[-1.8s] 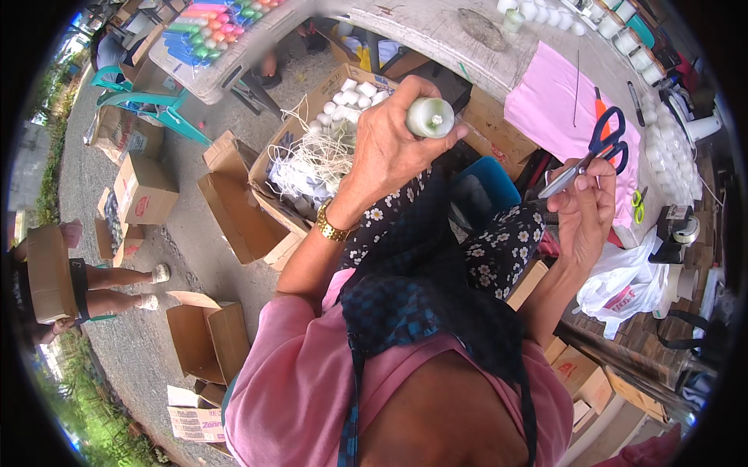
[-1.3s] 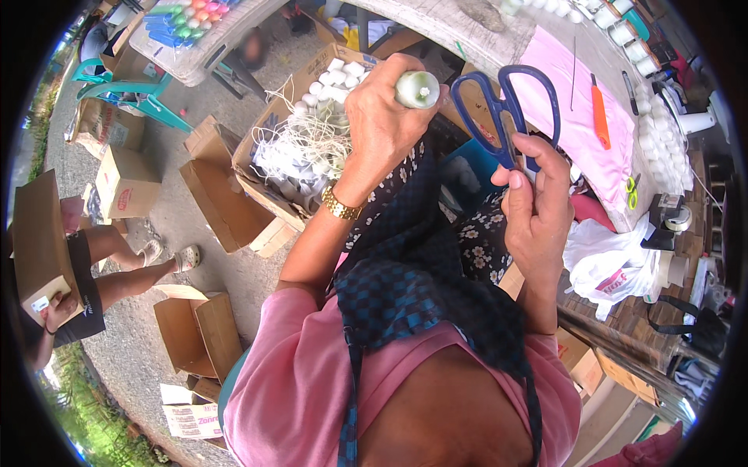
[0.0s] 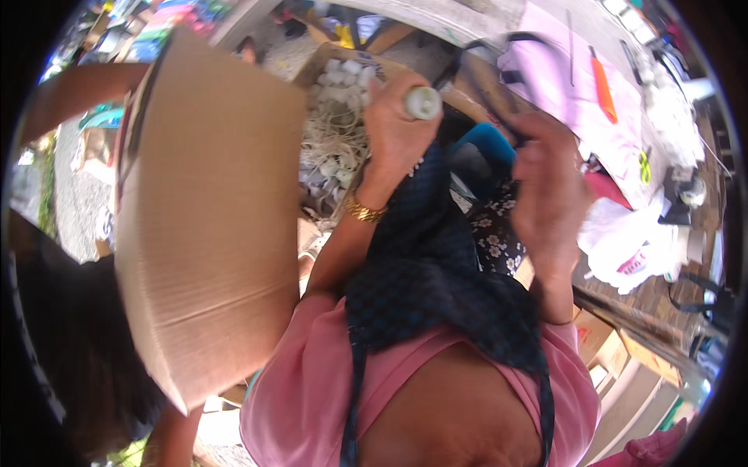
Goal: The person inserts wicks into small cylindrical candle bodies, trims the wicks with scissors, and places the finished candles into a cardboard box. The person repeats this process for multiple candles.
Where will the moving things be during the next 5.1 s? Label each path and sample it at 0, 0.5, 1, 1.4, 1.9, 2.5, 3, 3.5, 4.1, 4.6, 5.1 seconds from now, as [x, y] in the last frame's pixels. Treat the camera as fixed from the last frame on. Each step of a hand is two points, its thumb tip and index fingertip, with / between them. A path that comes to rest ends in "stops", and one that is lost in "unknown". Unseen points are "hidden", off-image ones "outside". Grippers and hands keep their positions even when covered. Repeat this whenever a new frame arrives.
small pale green candle: [423, 103] [433, 115] [446, 122] [447, 131] [444, 133] [342, 138] [389, 147] [418, 126] [451, 143] [504, 196] [490, 210]
blue-handled scissors: [526, 119] [529, 136] [519, 154] [512, 159] [516, 163] [514, 163] [509, 162] [493, 151] [556, 163] [645, 112] [634, 125]
left hand: [441, 101]/[427, 94] [447, 110]/[446, 115] [444, 111]/[450, 128] [463, 136]/[453, 131] [456, 130]/[448, 135] [352, 128]/[352, 135] [401, 141]/[398, 150] [435, 137]/[428, 117] [472, 156]/[463, 135] [515, 209]/[514, 199] [494, 231]/[494, 199]
right hand: [533, 151]/[523, 117] [535, 158]/[527, 134] [519, 167]/[517, 130] [513, 170]/[521, 121] [511, 175]/[515, 129] [506, 174]/[514, 129] [503, 173]/[509, 128] [501, 163]/[502, 113] [556, 173]/[587, 126] [644, 137]/[654, 125] [608, 135]/[606, 121]

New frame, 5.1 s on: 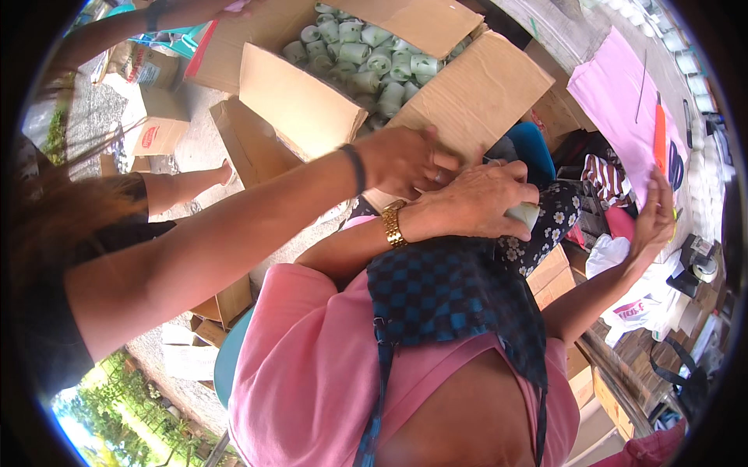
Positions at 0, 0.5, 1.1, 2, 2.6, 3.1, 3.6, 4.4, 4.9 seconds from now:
small pale green candle: [522, 215] [524, 151] [518, 147] [504, 11] [534, 19] [543, 33] [545, 34] [542, 35] [537, 12]
orange utility knife: [660, 134] [660, 134] [660, 134] [660, 134] [662, 124] [637, 122] [577, 71] [570, 67] [589, 78]
left hand: [521, 237]/[529, 204] [539, 176]/[542, 133] [540, 163]/[544, 141] [520, 17]/[510, 2] [548, 29]/[548, 12] [555, 44]/[559, 26] [556, 46]/[562, 30] [552, 42]/[558, 31] [552, 20]/[547, 4]
right hand: [651, 181]/[652, 167] [523, 180]/[532, 132] [555, 173]/[561, 139] [601, 17]/[599, 15] [664, 141]/[671, 140] [630, 127]/[648, 107] [564, 104]/[583, 73] [554, 96]/[577, 66] [585, 96]/[599, 67]

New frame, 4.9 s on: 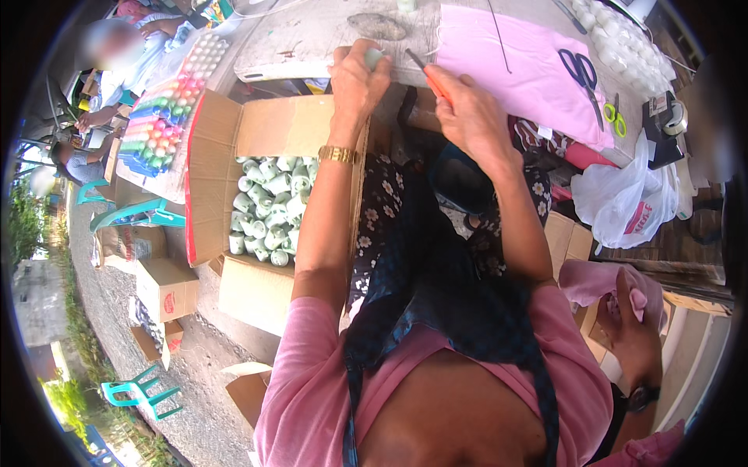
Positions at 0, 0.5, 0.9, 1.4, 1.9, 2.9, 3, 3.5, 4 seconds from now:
small pale green candle: [373, 57] outside outside outside [328, 11] stops
orange utility knife: [435, 82] [503, 31] [511, 39] [515, 40] [525, 42] [521, 38] [520, 39] stops
left hand: [384, 56]/[373, 45] outside [422, 9]/outside outside [257, 99]/[253, 91] [325, 75]/[310, 74] [319, 83]/[307, 82] [284, 161]/[263, 150] [283, 159]/[263, 158]
right hand: [445, 97]/[436, 63] [515, 53]/[509, 33] [517, 56]/[514, 33] [519, 54]/[517, 31] [524, 50]/[522, 29] [523, 48]/[521, 26] [523, 50]/[520, 28] stops

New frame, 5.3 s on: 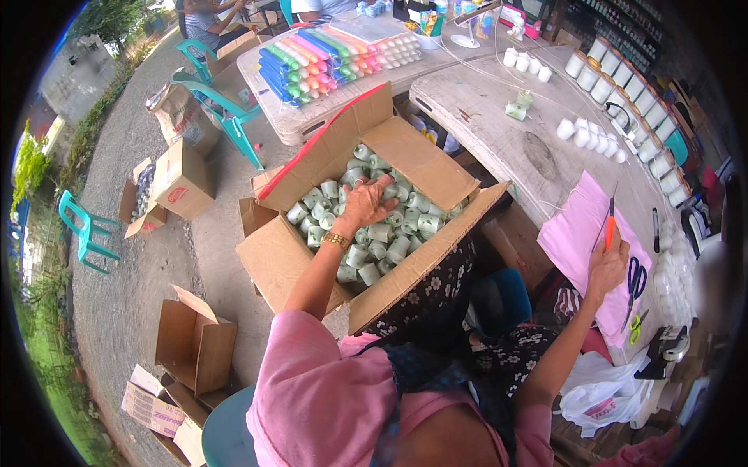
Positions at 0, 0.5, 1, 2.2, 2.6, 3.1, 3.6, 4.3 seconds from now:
orange utility knife: [610, 231] [606, 227] [622, 223] [624, 233] [628, 229] [627, 249] stops
clear plastic bag: [368, 29] hidden hidden [380, 38] [556, 84] [580, 227] [588, 227] [589, 232]
left hand: [393, 205]/[389, 182] [381, 202]/[379, 179] [380, 201]/[376, 170] [367, 38]/[365, 34] [529, 40]/[531, 34] [565, 194]/[566, 191] [582, 201]/[584, 187] [588, 197]/[586, 187]
right hand: [606, 240]/[616, 222] [603, 238]/[612, 225] [623, 238]/[626, 231] [620, 252]/[624, 238] [624, 244]/[628, 226] [599, 265]/[604, 258] [600, 260]/[605, 250] [585, 220]/[594, 198]

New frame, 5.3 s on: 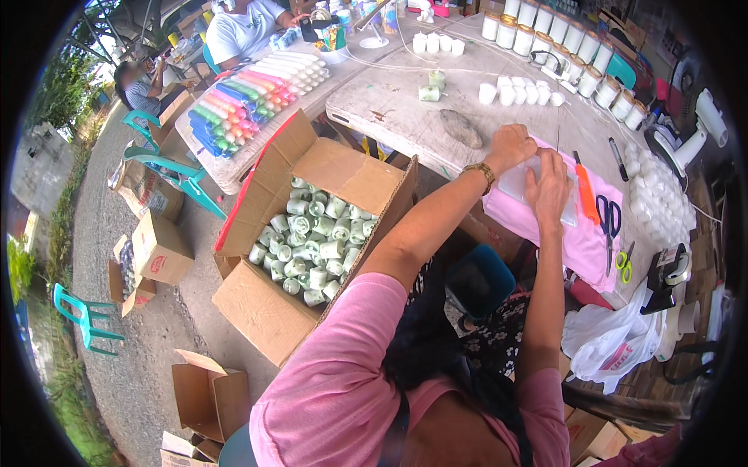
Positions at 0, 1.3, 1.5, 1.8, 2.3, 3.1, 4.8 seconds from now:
clear plastic bag: [535, 187] [534, 185] [534, 186] [536, 188] [520, 183] [564, 187] [574, 182]
left hand: [529, 143]/[523, 142] [522, 143]/[519, 144] [520, 146]/[518, 145] [525, 146]/[521, 146] [527, 146]/[523, 148] [539, 170]/[534, 159] [556, 181]/[560, 177]
right hand: [531, 170]/[537, 154] [528, 170]/[536, 152] [528, 171]/[537, 152] [529, 170]/[538, 154] [522, 171]/[532, 159] [587, 167]/[588, 160] [606, 184]/[611, 195]

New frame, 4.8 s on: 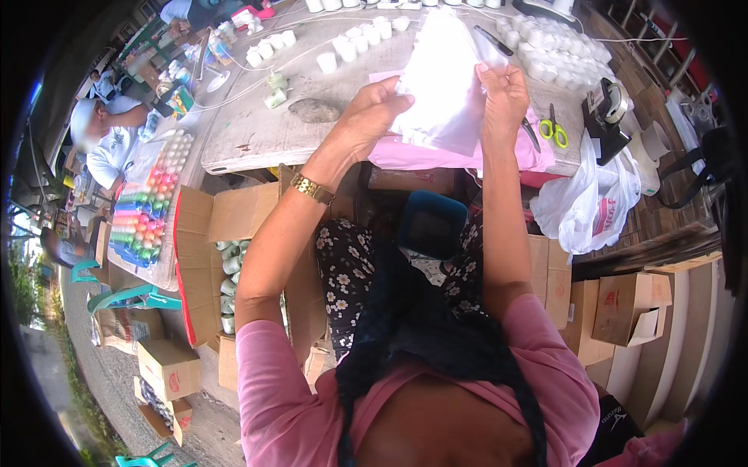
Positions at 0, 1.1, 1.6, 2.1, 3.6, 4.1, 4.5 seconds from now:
blue-handled scissors: [528, 127] [520, 108] [535, 111] [544, 78] [525, 79] [496, 100] [496, 100]
clear plastic bag: [444, 84] [438, 29] [483, 60] [514, 87] [521, 102] hidden hidden
red-taped cardboard box of green candles: [240, 269] [240, 269] [240, 269] [240, 269] [240, 269] [240, 269] [247, 300]
left hand: [420, 95]/[427, 89] outside [518, 7]/[508, 7] [500, 94]/[501, 92] [505, 80]/[504, 78] [438, 108]/[440, 106] [403, 178]/[396, 170]
right hand: [480, 66]/[493, 72] [522, 118]/[527, 113] [536, 121]/[539, 116] [547, 89]/[546, 80] [521, 97]/[521, 83] [462, 101]/[455, 72] [268, 219]/[250, 214]

